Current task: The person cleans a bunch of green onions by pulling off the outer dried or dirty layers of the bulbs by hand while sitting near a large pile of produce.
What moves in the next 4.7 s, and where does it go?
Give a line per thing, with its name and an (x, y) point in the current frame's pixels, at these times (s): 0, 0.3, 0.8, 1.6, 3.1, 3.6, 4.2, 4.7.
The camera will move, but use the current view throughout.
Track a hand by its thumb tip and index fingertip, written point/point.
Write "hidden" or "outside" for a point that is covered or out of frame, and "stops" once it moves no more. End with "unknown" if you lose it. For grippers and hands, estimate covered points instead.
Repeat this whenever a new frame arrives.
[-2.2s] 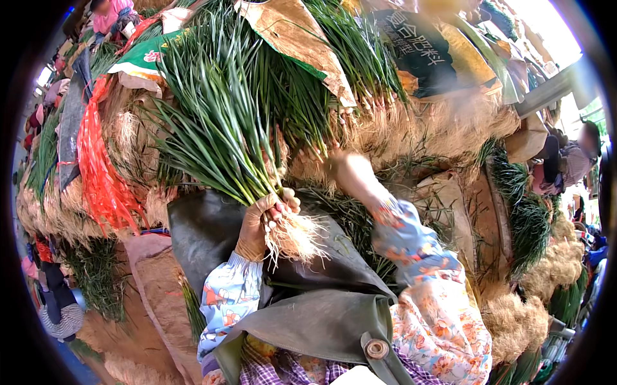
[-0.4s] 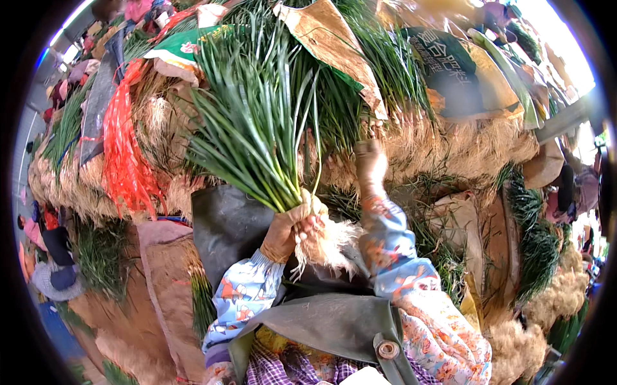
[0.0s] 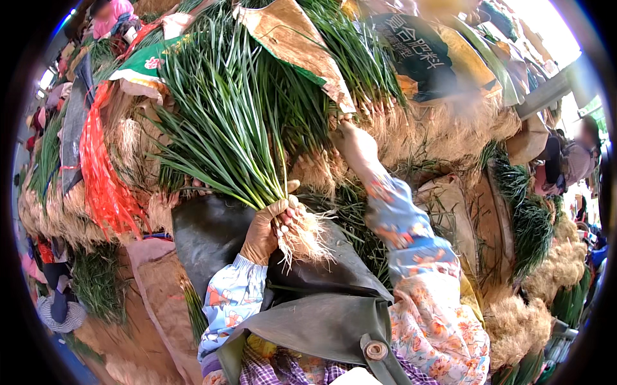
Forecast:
large bunch of green onions: (241, 154) (244, 157) (244, 162) (244, 162) (248, 162) (242, 166) (236, 168) (237, 161)
left hand: (286, 201)/(293, 194) (291, 201)/(294, 200) (281, 211)/(292, 205) (282, 215)/(289, 203) (294, 207)/(301, 214) (274, 215)/(282, 204) (268, 213)/(275, 207) (282, 207)/(288, 199)
right hand: (334, 143)/(341, 140) (307, 169)/(306, 171) (338, 213)/(338, 214) (333, 194)/(334, 192) (295, 175)/(302, 173) (320, 203)/(324, 212) (325, 169)/(327, 168) (299, 164)/(307, 163)

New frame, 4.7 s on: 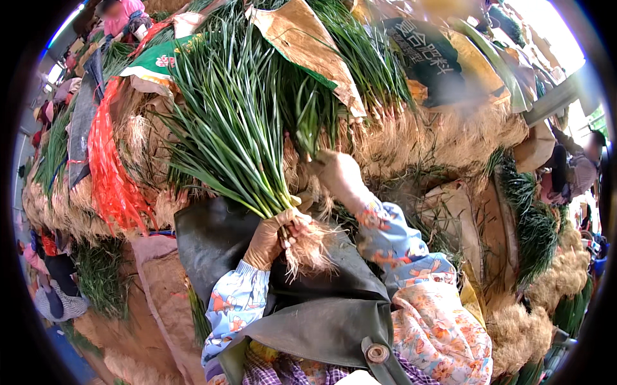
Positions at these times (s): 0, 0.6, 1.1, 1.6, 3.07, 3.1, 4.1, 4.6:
left hand: (291, 208)/(297, 201) (277, 217)/(283, 208) (287, 211)/(298, 215) (295, 209)/(300, 218) (286, 203)/(297, 211) (285, 203)/(296, 208) (276, 202)/(294, 193) (285, 201)/(297, 211)
right hand: (309, 166)/(317, 166) (343, 161)/(348, 166) (299, 169)/(299, 173) (293, 173)/(303, 165) (288, 158)/(292, 157) (289, 151)/(290, 153) (306, 142)/(322, 136) (291, 176)/(298, 176)

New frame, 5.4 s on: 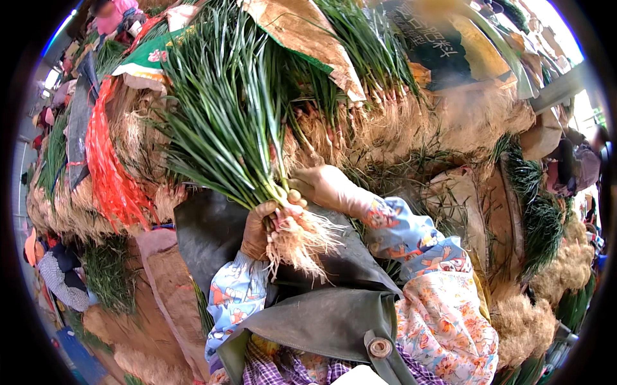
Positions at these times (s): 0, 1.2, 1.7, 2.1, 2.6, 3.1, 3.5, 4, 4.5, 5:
left hand: (272, 203)/(286, 193) (272, 206)/(287, 191) (281, 205)/(289, 190) (285, 199)/(295, 200) (279, 198)/(293, 178) (283, 203)/(292, 181) (284, 204)/(294, 185) (288, 200)/(302, 192) (278, 200)/(295, 192) (277, 202)/(295, 186)
right hand: (293, 186)/(299, 184) (328, 183)/(332, 184) (311, 133)/(318, 132) (295, 165)/(295, 165) (328, 135)/(336, 135) (333, 126)/(338, 131) (328, 127)/(328, 125) (291, 157)/(294, 168) (284, 166)/(288, 173) (336, 205)/(343, 204)

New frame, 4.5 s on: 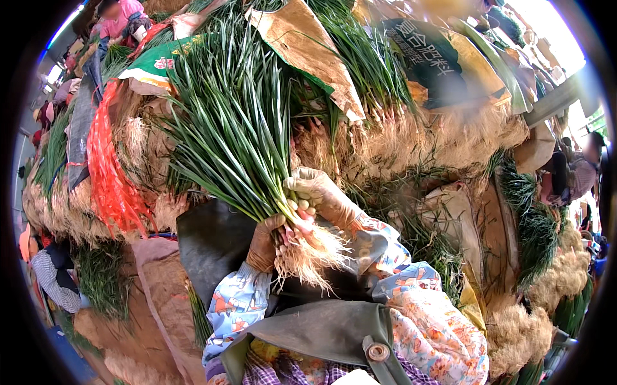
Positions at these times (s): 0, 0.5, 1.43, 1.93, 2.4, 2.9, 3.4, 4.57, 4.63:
large bunch of green onions: (249, 168) (251, 168) (250, 166) (251, 167) (247, 171) (249, 167) (256, 169) (256, 174) (253, 183)
left hand: (281, 212)/(298, 205) (281, 214)/(298, 199) (294, 211)/(305, 207) (293, 211)/(302, 210) (275, 219)/(289, 211) (283, 220)/(296, 196) (287, 217)/(301, 194) (284, 225)/(302, 204) (286, 226)/(304, 206)
right hand: (289, 179)/(292, 186) (335, 220)/(342, 218) (318, 155)/(323, 154) (309, 156)/(315, 155) (337, 160)/(336, 169) (321, 132)/(326, 135) (382, 234)/(385, 234) (351, 200)/(343, 174) (341, 190)/(323, 158)

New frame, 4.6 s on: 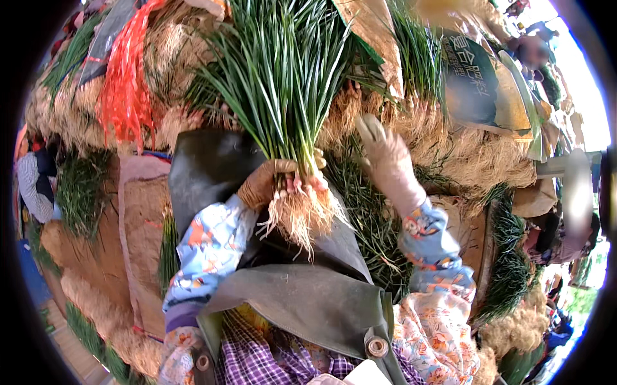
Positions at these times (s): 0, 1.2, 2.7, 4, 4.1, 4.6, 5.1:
large bunch of green onions: (284, 116) (412, 197) (85, 301) (175, 246) (174, 235) (183, 236) (165, 232)
left hand: (303, 167)/(324, 156) (326, 188)/(363, 161) (51, 311)/(49, 305) (192, 215)/(168, 215) (188, 213)/(166, 210) (183, 220)/(162, 215) (241, 82)/(239, 78)
right hand: (362, 156)/(357, 119) (402, 180)/(375, 153) (310, 128)/(305, 110) (342, 156)/(337, 146) (335, 157)/(330, 147) (292, 144)/(296, 139) (282, 65)/(296, 67)

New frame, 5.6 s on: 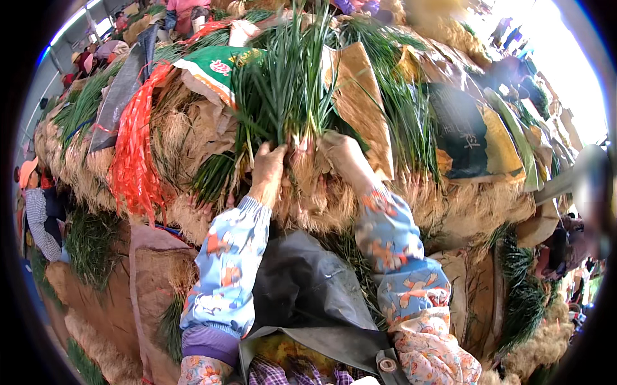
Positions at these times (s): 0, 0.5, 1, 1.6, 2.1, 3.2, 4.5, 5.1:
small bunch of green onions: hidden hidden (311, 140) (335, 196) (295, 177) (320, 187) (313, 180) (308, 185)
left hand: (287, 144)/(284, 145) (274, 169)/(256, 149) (308, 150)/(312, 157) (321, 217)/(325, 232) (312, 204)/(325, 212) (314, 227)/(316, 229) (306, 207)/(307, 222) (314, 210)/(316, 223)
right hand: (318, 141)/(318, 148) (365, 169)/(358, 169) (384, 275)/(384, 272) (327, 209)/(329, 209) (347, 175)/(353, 175) (331, 192)/(325, 201) (339, 186)/(326, 197) (334, 193)/(337, 198)

